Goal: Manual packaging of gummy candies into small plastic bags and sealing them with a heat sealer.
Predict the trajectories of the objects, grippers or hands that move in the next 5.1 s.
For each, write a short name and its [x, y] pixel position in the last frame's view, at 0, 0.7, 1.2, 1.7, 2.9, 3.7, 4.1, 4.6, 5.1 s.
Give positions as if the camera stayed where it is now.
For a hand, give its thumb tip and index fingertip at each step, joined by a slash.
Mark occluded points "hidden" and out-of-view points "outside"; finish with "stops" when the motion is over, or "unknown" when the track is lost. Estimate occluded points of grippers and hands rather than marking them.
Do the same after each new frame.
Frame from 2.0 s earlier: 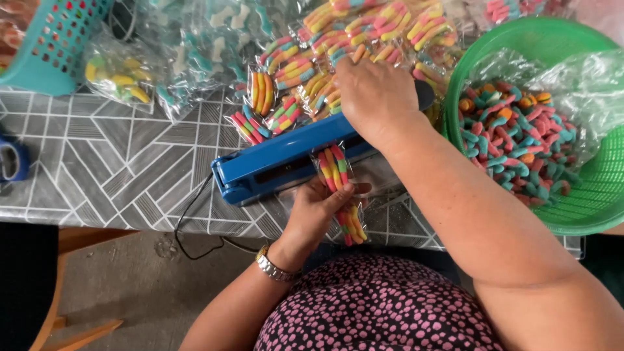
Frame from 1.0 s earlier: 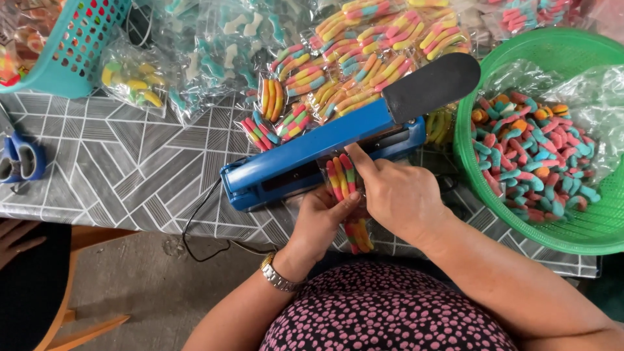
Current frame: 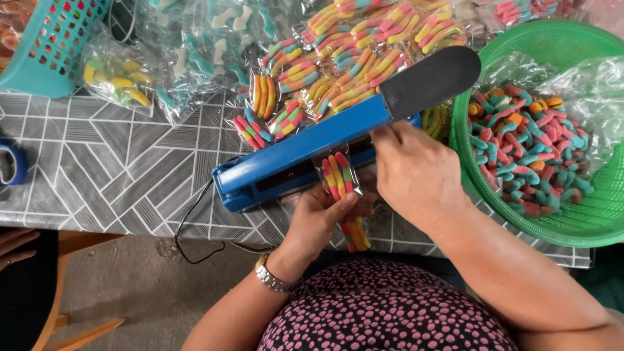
small bag of rainbow gummy worms: [343, 190] [348, 204] [330, 225] hidden [306, 53] stops
narrow clear plastic bag: hidden hidden hidden hidden [341, 197] [357, 185] [329, 223] [327, 195] [406, 204]
left hand: [370, 191]/[365, 200] [374, 203]/[371, 201] [334, 243]/[326, 212] unknown
right hand: [384, 143]/[371, 137] [357, 165]/[352, 151] [414, 242]/[424, 179] [407, 235]/[417, 234] [377, 200]/[370, 192] [391, 180]/[387, 180] [416, 247]/[381, 193] [404, 209]/[393, 194] [423, 203]/[425, 219]

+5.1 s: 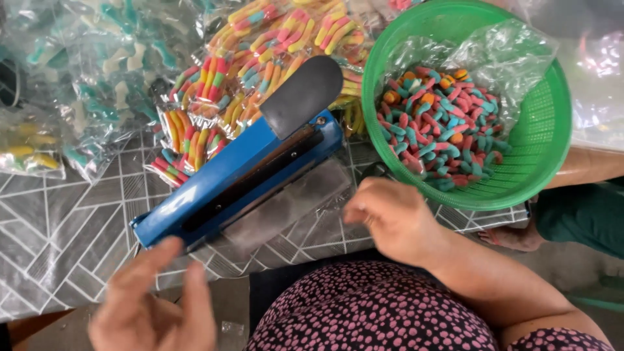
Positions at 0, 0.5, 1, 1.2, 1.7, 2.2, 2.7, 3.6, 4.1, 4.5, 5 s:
narrow clear plastic bag: [333, 207] [343, 244] [325, 230] [326, 231] [323, 239] [328, 235] [328, 237] [324, 231] [333, 211] [327, 208] [326, 216]
bunch of pink and blue gummy worms: hidden hidden hidden [427, 127] [440, 125] [462, 121] [450, 122] [465, 110] [436, 139] [365, 180] [344, 193]
left hand: [208, 257]/[193, 234] [340, 246]/[336, 246] [325, 230]/[324, 228] [316, 228]/[317, 228] [319, 232]/[318, 234] [322, 229]/[320, 231] [324, 231]/[322, 233] [318, 231]/[318, 228] [323, 209]/[331, 204] [317, 212]/[327, 218] [316, 214]/[327, 197]
right hand: [348, 203]/[352, 219] [357, 222]/[368, 236] [417, 141]/[398, 117] [424, 141]/[410, 118] [437, 139]/[432, 122] [466, 140]/[452, 120] [447, 139]/[446, 114] [468, 111]/[459, 105] [446, 143]/[435, 119] [377, 185]/[367, 166] [353, 198]/[341, 184]

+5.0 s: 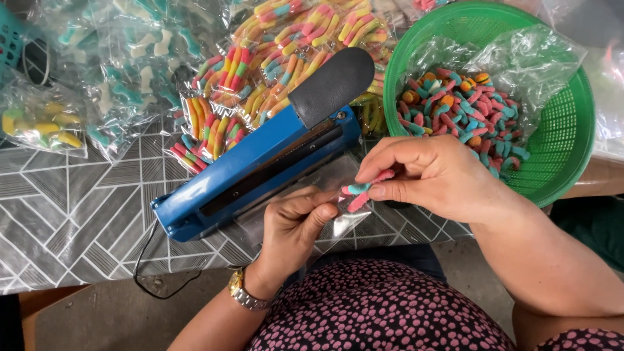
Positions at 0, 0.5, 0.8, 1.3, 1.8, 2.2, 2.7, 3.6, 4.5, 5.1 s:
narrow clear plastic bag: [343, 213] [344, 211] [340, 206] [341, 207] [339, 202] [345, 209] [338, 202] [358, 211] stops
bunch of pink and blue gummy worms: [363, 190] [358, 196] [349, 190] [347, 195] [341, 190] [348, 202] [338, 200] [357, 210] stops
single pink and blue gummy worm: hidden hidden hidden hidden hidden hidden hidden [424, 169] [388, 195] [365, 201]
left hand: [334, 209]/[344, 194] [342, 211]/[347, 192] [344, 213]/[341, 183] [356, 213]/[337, 173] [350, 207]/[329, 159] [360, 226]/[333, 158] [342, 224]/[341, 183] [358, 234]/[366, 186] [363, 236]/[371, 190] [364, 236]/[373, 193]
right hand: [371, 196]/[360, 181] [365, 197]/[354, 183] [361, 180]/[339, 171] [351, 185]/[340, 180] [345, 196]/[332, 171] [347, 191]/[341, 184] [465, 119]/[459, 109] [445, 169]/[440, 167] [401, 200]/[397, 186] [371, 204]/[376, 194]

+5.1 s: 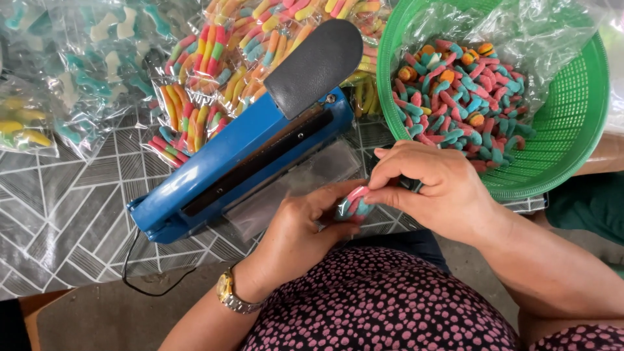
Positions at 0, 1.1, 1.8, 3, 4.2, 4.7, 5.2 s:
narrow clear plastic bag: [351, 207] [335, 207] [333, 200] [334, 171] [319, 198] [329, 198] [330, 203]
bunch of pink and blue gummy worms: [353, 208] [335, 207] [332, 201] [319, 210] [313, 229] [319, 228] [317, 234]
single pink and blue gummy worm: [359, 195] [348, 198] [346, 194] hidden hidden hidden hidden
left hand: [358, 230]/[368, 184] [349, 227]/[353, 198] [343, 215]/[341, 194] [338, 220]/[335, 205] [306, 180]/[305, 171] [316, 185]/[314, 180] [321, 190]/[319, 186]
right hand: [365, 198]/[371, 188] [355, 203]/[354, 196] [369, 196]/[371, 200] [332, 207]/[334, 202] [457, 131]/[452, 117] [475, 149]/[470, 130] [478, 141]/[479, 132]

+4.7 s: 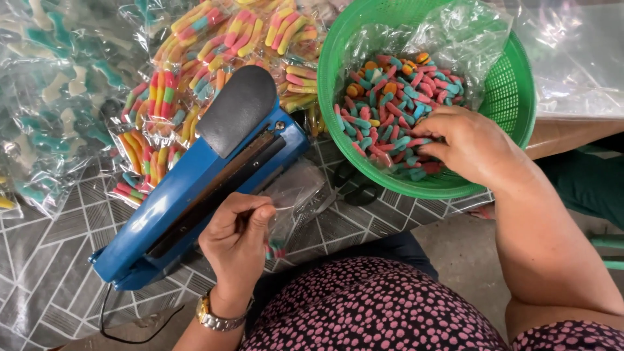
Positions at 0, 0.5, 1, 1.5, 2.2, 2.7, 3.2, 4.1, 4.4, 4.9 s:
bunch of pink and blue gummy worms: [276, 251] [272, 257] [273, 258] [272, 258] [271, 262] stops
bunch of pink and blue gummy worms: hidden hidden [411, 130] [411, 124] [395, 127] [417, 119] [418, 140] [404, 113] stops
right hand: [422, 151]/[416, 133] [423, 143]/[422, 134] [418, 132]/[419, 120] [412, 135]/[418, 126] [391, 139]/[379, 131] [417, 129]/[410, 117] [418, 152]/[412, 132] [407, 125]/[400, 105] [410, 132]/[405, 110] [405, 123]/[398, 110]

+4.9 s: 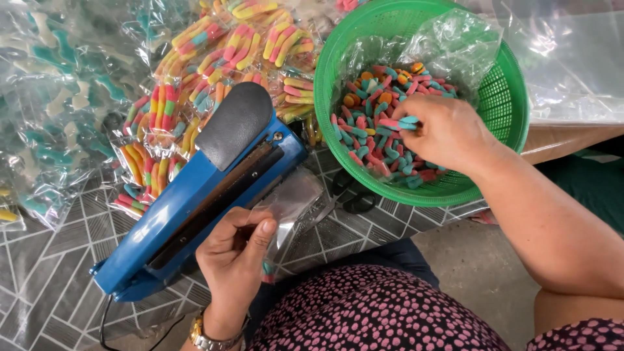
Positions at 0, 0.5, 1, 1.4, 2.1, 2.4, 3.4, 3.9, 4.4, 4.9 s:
blue heat sealer with black handle: [199, 196] [199, 196] [199, 196] [199, 196] [199, 196] [199, 196] [199, 196] [210, 197] [218, 197] [222, 197]
narrow clear plastic bag: [281, 229] [281, 229] [285, 229] [288, 228] [288, 227] [279, 212] [229, 211] stops
bunch of pink and blue gummy worms: [400, 124] [406, 116] [411, 120] [354, 169] hidden hidden [234, 219] stops
left hand: [271, 222]/[268, 217] [271, 221]/[269, 217] [280, 229]/[278, 222] [283, 229]/[292, 214] [280, 227]/[278, 216] [300, 266]/[291, 227] [243, 232]/[254, 227] [240, 228]/[252, 228] [241, 228]/[254, 225] [243, 231]/[253, 222]
right hand: [402, 132]/[394, 119] [414, 120]/[404, 107] [416, 124]/[408, 115] [375, 166]/[357, 149] [310, 242]/[295, 200] [292, 213]/[285, 220] [245, 218]/[220, 207] unknown

